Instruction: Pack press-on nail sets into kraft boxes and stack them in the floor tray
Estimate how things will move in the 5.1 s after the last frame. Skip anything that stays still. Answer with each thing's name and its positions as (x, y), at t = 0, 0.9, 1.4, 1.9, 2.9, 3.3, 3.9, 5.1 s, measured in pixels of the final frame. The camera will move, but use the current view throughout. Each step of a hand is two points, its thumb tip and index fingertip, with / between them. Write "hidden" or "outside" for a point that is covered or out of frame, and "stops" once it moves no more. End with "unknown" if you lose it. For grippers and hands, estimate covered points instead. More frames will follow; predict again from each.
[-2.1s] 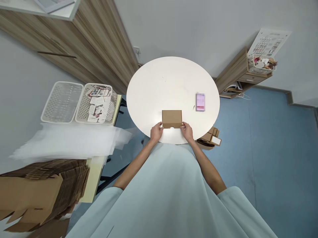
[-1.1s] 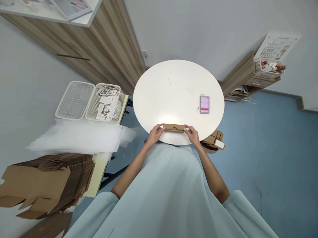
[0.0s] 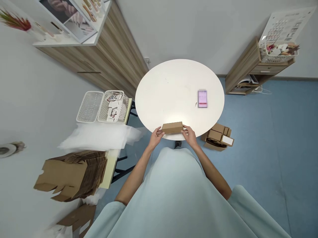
small kraft box: (172, 128) (207, 158) (238, 158) (251, 137) (229, 128) (231, 132) stops
left hand: (165, 132)/(162, 127) (199, 162)/(195, 154) (225, 159)/(222, 152) (237, 142)/(236, 138) (223, 137)/(223, 137) (226, 136)/(226, 135) (235, 132)/(231, 132) (128, 149)/(130, 149)
right hand: (181, 130)/(181, 125) (217, 166)/(217, 161) (248, 169)/(246, 167) (259, 144)/(257, 145) (233, 133)/(234, 134) (236, 133)/(236, 133) (245, 131)/(244, 132) (144, 134)/(146, 134)

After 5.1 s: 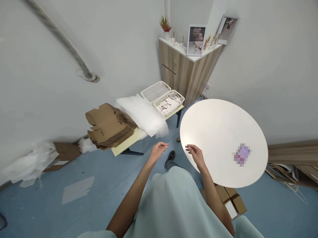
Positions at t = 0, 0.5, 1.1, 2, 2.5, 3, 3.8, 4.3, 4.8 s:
card of pink press-on nails: hidden hidden hidden (185, 110) (203, 122) (204, 123) (194, 116) (192, 115) (191, 115)
left hand: (168, 146)/(167, 146) (162, 120)/(161, 121) (171, 105)/(171, 105) (181, 106)/(179, 110) (202, 116)/(199, 120) (204, 116)/(202, 118) (194, 113)/(196, 112) (189, 111)/(190, 109) (190, 107)/(197, 112)
right hand: (189, 147)/(187, 146) (177, 120)/(175, 121) (180, 116)/(179, 120) (192, 115)/(191, 117) (208, 128)/(205, 129) (204, 129)/(204, 131) (190, 118)/(189, 121) (196, 119)/(194, 123) (193, 118)/(191, 123)

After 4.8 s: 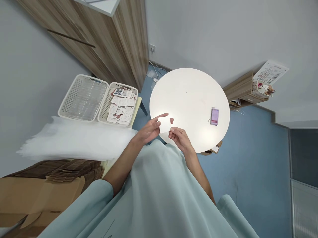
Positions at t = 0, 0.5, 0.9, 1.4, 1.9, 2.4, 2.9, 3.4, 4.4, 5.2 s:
card of pink press-on nails: (166, 124) (165, 123) (170, 121) (170, 122) (171, 124) (170, 128) (172, 127) (164, 126) stops
left hand: (162, 121)/(169, 115) (169, 121)/(165, 112) (165, 121)/(164, 116) (168, 126)/(164, 125) (166, 125)/(163, 126) (166, 122)/(167, 118) (169, 125)/(169, 123) (161, 128)/(159, 127) (137, 125)/(139, 124) (87, 103)/(77, 98)
right hand: (170, 128)/(170, 132) (166, 129)/(164, 131) (175, 125)/(174, 128) (175, 125)/(175, 128) (179, 121)/(177, 124) (175, 135)/(172, 135) (180, 131)/(177, 131) (170, 122)/(169, 124) (162, 121)/(162, 122) (134, 117)/(138, 118)

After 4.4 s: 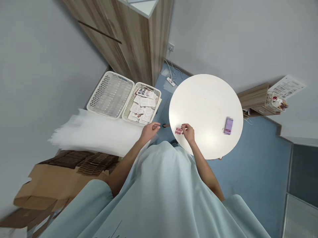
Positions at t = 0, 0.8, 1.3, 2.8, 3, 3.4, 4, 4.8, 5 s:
clear hinged plastic case: hidden hidden (99, 97) (192, 122) (201, 126) (201, 130) (198, 134) stops
left hand: (159, 127)/(160, 125) (113, 100)/(105, 94) (113, 92)/(102, 92) (190, 130)/(180, 111) (200, 135)/(192, 117) (200, 129)/(191, 120) (204, 138)/(197, 127) (194, 141)/(191, 130) (195, 143)/(192, 135)
right hand: (182, 125)/(181, 126) (161, 120)/(162, 121) (164, 121)/(165, 122) (203, 123)/(197, 123) (209, 128)/(204, 127) (208, 134)/(204, 133) (198, 144)/(197, 133) (209, 132)/(202, 135) (209, 129)/(203, 133)

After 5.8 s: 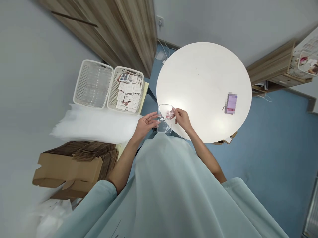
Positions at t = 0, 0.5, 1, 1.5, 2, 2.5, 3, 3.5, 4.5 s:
card of pink press-on nails: (169, 115) (170, 115) (175, 114) (176, 117) (178, 123) (178, 124) (177, 127) (178, 128) (181, 120)
clear hinged plastic case: (164, 120) (145, 119) (156, 116) (175, 116) (180, 118) (180, 117) (180, 120) stops
left hand: (161, 122)/(157, 113) (141, 122)/(137, 115) (152, 119)/(149, 109) (171, 118)/(168, 107) (176, 120)/(173, 108) (175, 120)/(173, 108) (175, 121)/(174, 111) (176, 122)/(174, 110) (178, 118)/(175, 105)
right hand: (172, 108)/(172, 115) (171, 118)/(172, 111) (177, 114)/(178, 112) (180, 117)/(182, 115) (181, 122)/(181, 119) (181, 122)/(181, 120) (192, 109)/(188, 111) (193, 110)/(188, 112) (185, 129)/(185, 127)

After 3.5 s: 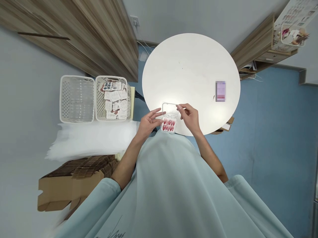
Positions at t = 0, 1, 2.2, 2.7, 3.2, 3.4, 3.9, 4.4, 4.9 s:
card of pink press-on nails: (168, 126) (170, 118) (164, 113) (163, 114) (163, 114) (163, 114) (163, 114) (163, 114) hidden
clear hinged plastic case: (169, 119) (170, 118) (164, 113) (163, 114) (163, 114) (163, 114) (163, 114) (163, 114) hidden
white foam wrap sheet: hidden hidden hidden hidden hidden (118, 135) (117, 136) (103, 139) (110, 120)
left hand: (165, 120)/(162, 109) (165, 116)/(161, 104) (161, 116)/(159, 114) (158, 119)/(158, 117) (124, 131)/(124, 130) (111, 136)/(107, 134) (109, 138)/(110, 136) (101, 145)/(103, 142) (126, 134)/(126, 133)
right hand: (178, 106)/(176, 108) (175, 126)/(176, 123) (168, 118)/(169, 120) (167, 119)/(168, 122) (148, 121)/(150, 123) (135, 125)/(137, 127) (123, 129)/(125, 131) (103, 137)/(105, 127) (122, 120)/(125, 116)

